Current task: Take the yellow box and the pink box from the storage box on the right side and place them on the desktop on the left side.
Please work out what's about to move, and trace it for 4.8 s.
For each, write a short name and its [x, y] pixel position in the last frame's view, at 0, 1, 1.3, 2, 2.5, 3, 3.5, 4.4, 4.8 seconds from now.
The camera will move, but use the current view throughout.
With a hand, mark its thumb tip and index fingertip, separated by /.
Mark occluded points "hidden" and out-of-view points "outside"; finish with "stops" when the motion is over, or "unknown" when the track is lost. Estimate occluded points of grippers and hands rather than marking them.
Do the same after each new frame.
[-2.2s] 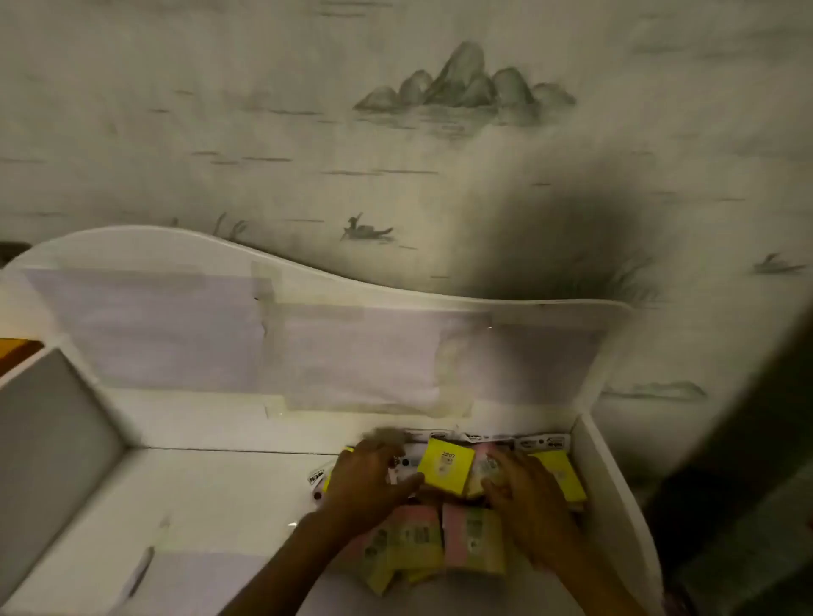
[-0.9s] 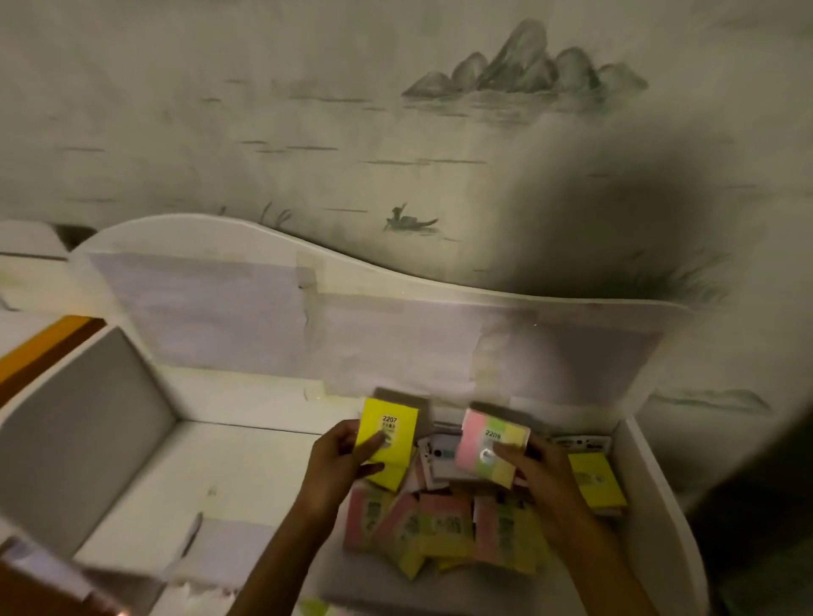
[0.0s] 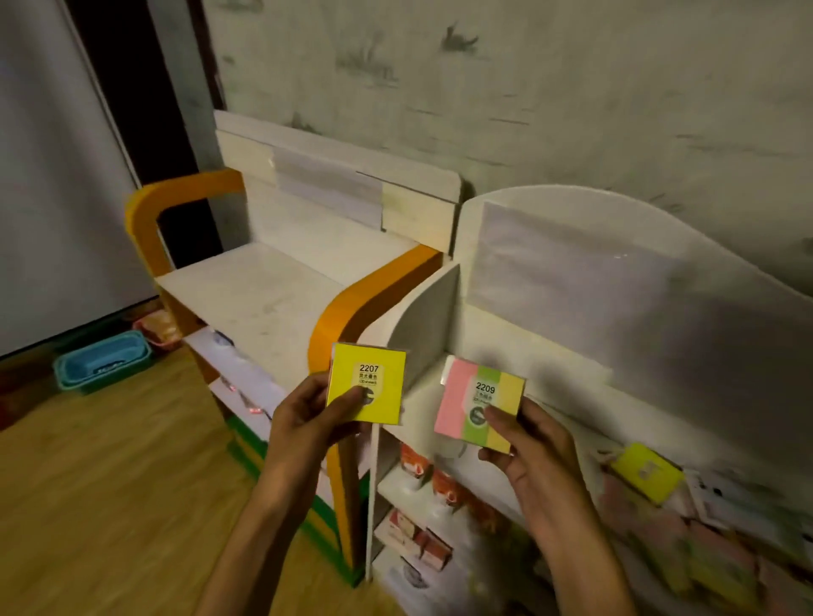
yellow sticky-note box: [366, 384] [117, 252] [162, 227] [250, 234] [261, 236] [260, 233] [252, 228] stops
pink, green and yellow box: [480, 405] [212, 273] [247, 254] [275, 253] [286, 264] [296, 261] [297, 261] [305, 263] [305, 263]
left hand: [355, 391]/[358, 379] [116, 261]/[126, 261] [160, 238]/[169, 234] [248, 244]/[253, 242] [261, 238]/[266, 244] [259, 240]/[260, 240] [237, 259]/[247, 253] [244, 252]/[256, 246] [254, 268]/[269, 263]
right hand: [483, 416]/[483, 395] [206, 274]/[214, 267] [242, 256]/[245, 249] [269, 254]/[277, 248] [280, 266]/[289, 259] [291, 264]/[297, 257] [296, 266]/[297, 255] [298, 266]/[303, 261] [266, 277]/[284, 276]

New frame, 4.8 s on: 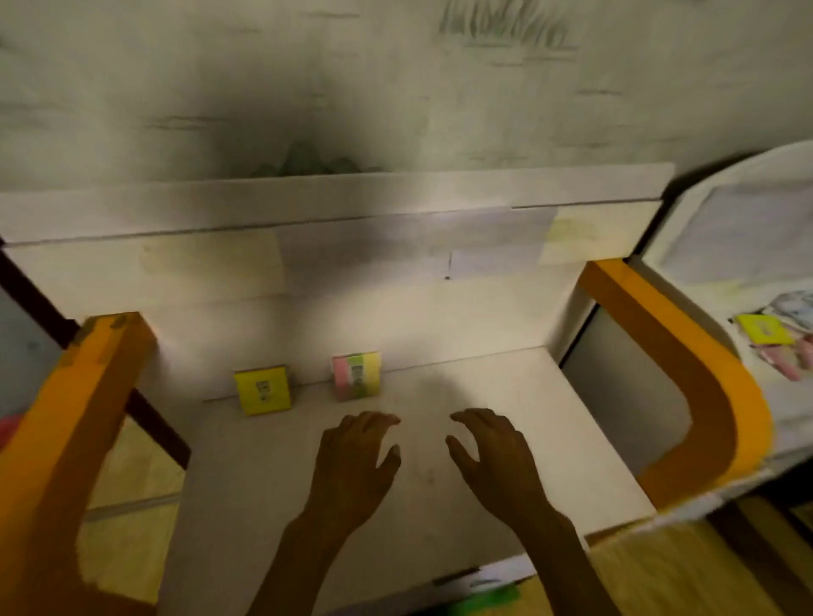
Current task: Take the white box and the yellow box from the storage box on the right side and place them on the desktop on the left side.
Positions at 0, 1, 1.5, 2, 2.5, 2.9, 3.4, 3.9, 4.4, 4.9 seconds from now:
white box with blue stripe: hidden [801, 311] [801, 311] [801, 311] [801, 311] [801, 311] [809, 305] outside outside outside
left hand: [396, 444]/[398, 416] outside outside outside outside/[809, 304] outside/[777, 304] [812, 292]/[799, 297] outside outside outside
right hand: [446, 438]/[451, 415] outside outside outside outside outside outside outside outside outside

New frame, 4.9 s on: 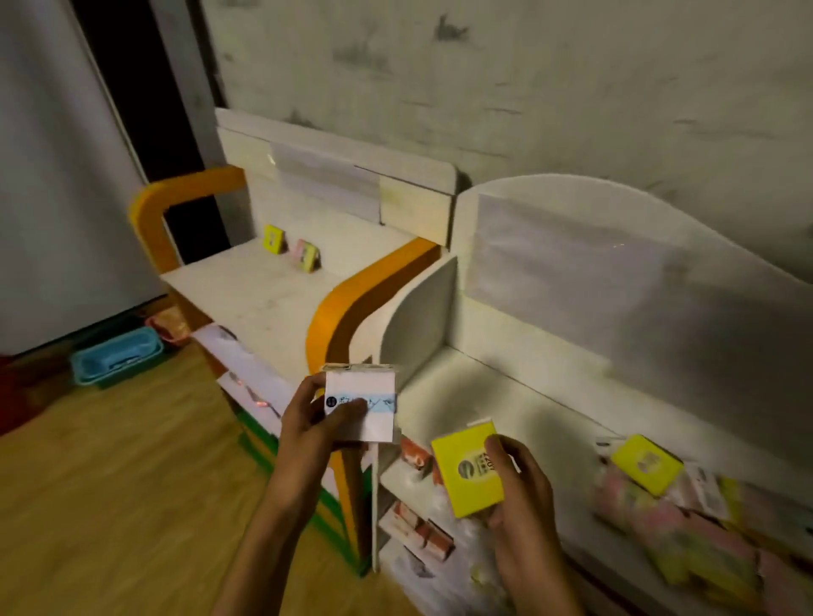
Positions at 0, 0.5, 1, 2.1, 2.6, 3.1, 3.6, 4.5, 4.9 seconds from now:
white box with blue stripe: [360, 404] [118, 380] [166, 299] [332, 270] stops
yellow sticky-note box: [473, 467] [243, 412] [233, 317] [302, 288] [313, 289] [311, 290] [313, 287] [256, 242] [268, 246]
left hand: [359, 403]/[352, 380] [116, 380]/[112, 358] [157, 297]/[161, 288] [326, 267]/[334, 267] [332, 271]/[334, 268] [334, 272]/[335, 269] [314, 259]/[313, 262] [247, 237]/[251, 236] [259, 240]/[262, 240]
right hand: [485, 443]/[483, 447] [238, 417]/[258, 387] [230, 315]/[240, 308] [296, 281]/[307, 286] [307, 285]/[315, 285] [306, 285]/[314, 285] [308, 282]/[317, 282] [264, 269]/[268, 265] [269, 272]/[271, 266]

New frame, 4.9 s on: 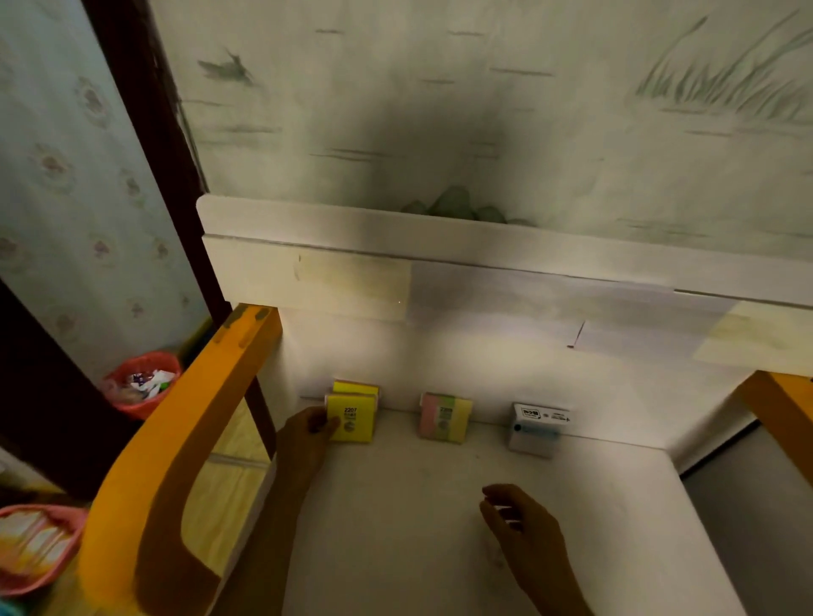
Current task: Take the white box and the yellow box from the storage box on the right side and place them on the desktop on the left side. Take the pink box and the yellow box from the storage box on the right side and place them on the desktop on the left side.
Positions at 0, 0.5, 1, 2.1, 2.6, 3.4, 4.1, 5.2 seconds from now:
left hand: [339, 418]/[333, 412] [338, 414]/[332, 408] [338, 414]/[324, 412] outside outside outside outside outside
right hand: [481, 504]/[479, 491] [478, 507]/[479, 486] [497, 535]/[501, 504] outside outside outside outside outside

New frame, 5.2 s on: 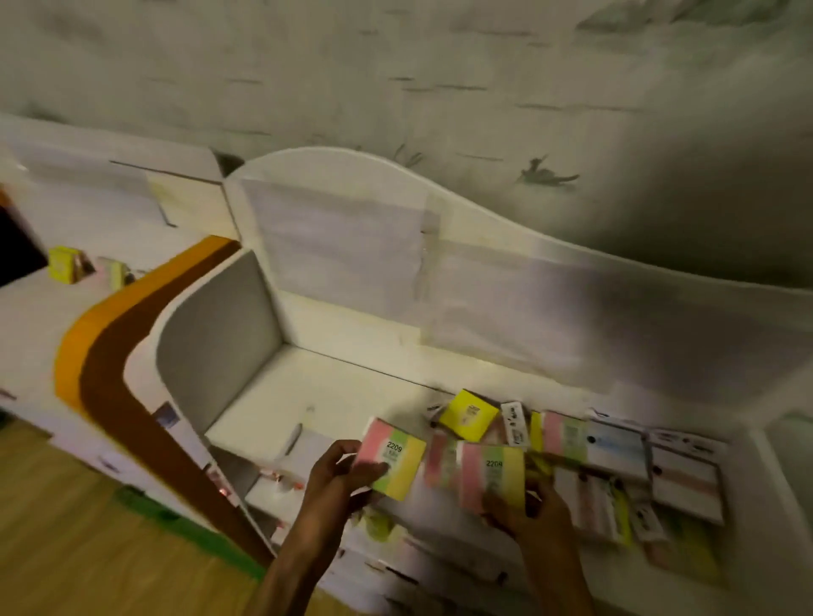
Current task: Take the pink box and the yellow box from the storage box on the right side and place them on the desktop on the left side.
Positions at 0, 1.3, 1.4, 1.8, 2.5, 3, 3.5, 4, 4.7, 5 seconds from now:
pink, green and yellow box: [390, 458] outside outside outside [90, 279] [102, 278] [100, 276] [105, 267] stops
pink, green and yellow box: [492, 479] outside outside [39, 312] [82, 298] [73, 295] [80, 298] [84, 288] [93, 279] [93, 279]
left hand: [383, 479]/[373, 462] outside outside outside [78, 280]/[81, 277] [89, 276]/[87, 276] [87, 272]/[88, 274] [54, 289]/[61, 282] [34, 282]/[43, 278] [29, 281]/[42, 276]
right hand: [480, 506]/[500, 483] outside outside/[5, 376] [36, 319]/[48, 315] [72, 306]/[90, 303] [67, 304]/[80, 301] [72, 308]/[87, 305] [81, 298]/[91, 289] [95, 288]/[98, 281] [93, 287]/[102, 279]

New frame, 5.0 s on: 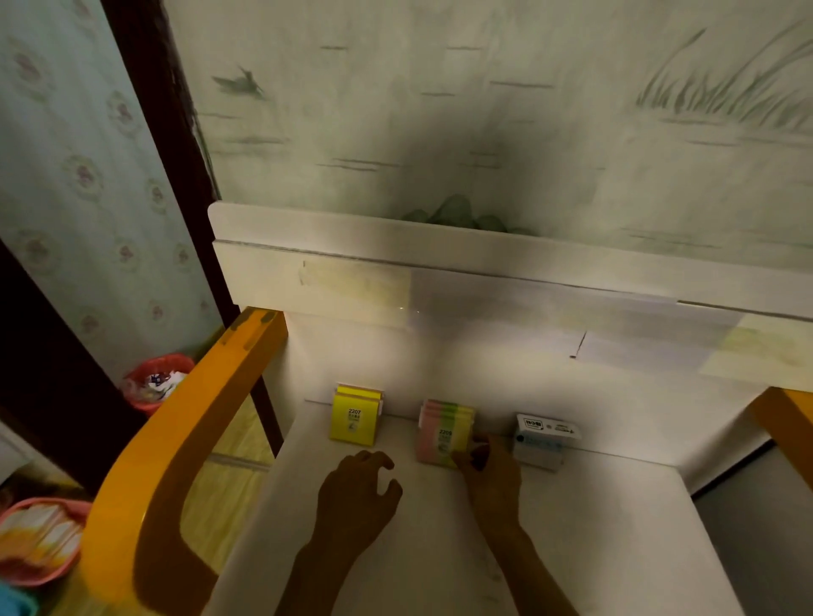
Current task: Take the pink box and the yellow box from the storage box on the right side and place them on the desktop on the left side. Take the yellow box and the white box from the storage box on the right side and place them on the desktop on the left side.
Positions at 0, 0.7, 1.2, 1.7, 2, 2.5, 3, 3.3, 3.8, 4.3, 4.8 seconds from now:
left hand: [400, 472]/[395, 454] [544, 560]/[550, 519] outside outside outside outside outside outside outside outside outside
right hand: [454, 453]/[466, 439] [574, 580]/[593, 551] outside outside outside outside outside outside outside outside outside

